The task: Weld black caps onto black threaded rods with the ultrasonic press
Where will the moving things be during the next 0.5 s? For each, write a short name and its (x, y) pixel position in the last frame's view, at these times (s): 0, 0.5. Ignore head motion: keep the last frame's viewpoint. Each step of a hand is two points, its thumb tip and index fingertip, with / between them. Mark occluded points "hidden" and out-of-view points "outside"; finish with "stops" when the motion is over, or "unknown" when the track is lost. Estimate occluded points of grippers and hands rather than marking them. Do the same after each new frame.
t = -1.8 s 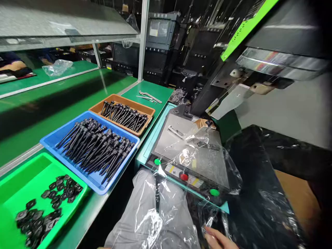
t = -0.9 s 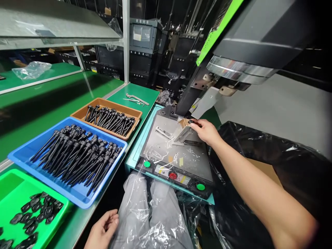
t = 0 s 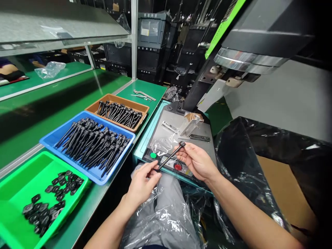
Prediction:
black threaded rod with cap: (171, 156) (151, 171)
left hand: (159, 174)/(159, 163) (150, 188)/(152, 182)
right hand: (184, 144)/(180, 146) (152, 159)/(150, 155)

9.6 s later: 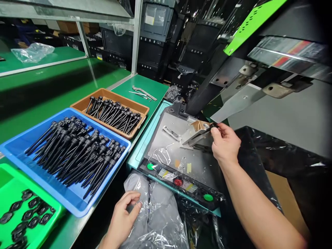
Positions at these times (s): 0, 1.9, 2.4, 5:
clear plastic film sheet: (165, 201) (165, 201) (165, 201) (182, 151)
left hand: (140, 201)/(142, 197) (140, 175)/(143, 171) (169, 150)/(166, 146) (182, 103)/(177, 104)

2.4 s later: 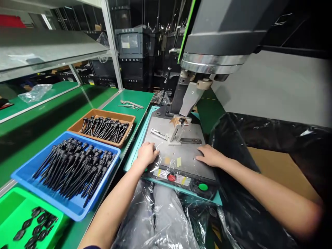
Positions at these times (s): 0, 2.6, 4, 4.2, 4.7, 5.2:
clear plastic film sheet: (166, 201) (174, 150) (174, 154) (179, 157) (175, 159) (175, 159)
left hand: (157, 151)/(155, 148) (162, 108)/(159, 110) (129, 176)/(133, 173) (135, 189)/(138, 186) (140, 170)/(137, 166) (143, 169)/(137, 161)
right hand: (197, 155)/(197, 151) (191, 107)/(199, 105) unknown

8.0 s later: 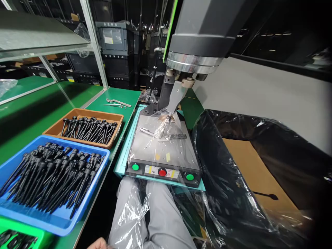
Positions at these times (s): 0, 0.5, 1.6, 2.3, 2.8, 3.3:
black threaded rod with cap: (165, 125) (165, 125) (166, 126) (169, 165) (157, 181) (154, 185)

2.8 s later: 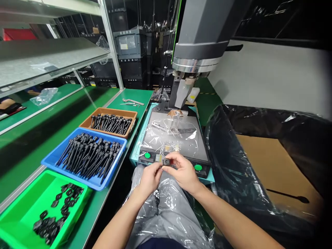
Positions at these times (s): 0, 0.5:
left hand: (162, 169)/(165, 169) (165, 178)/(168, 179)
right hand: (163, 167)/(165, 160) (161, 166)/(160, 165)

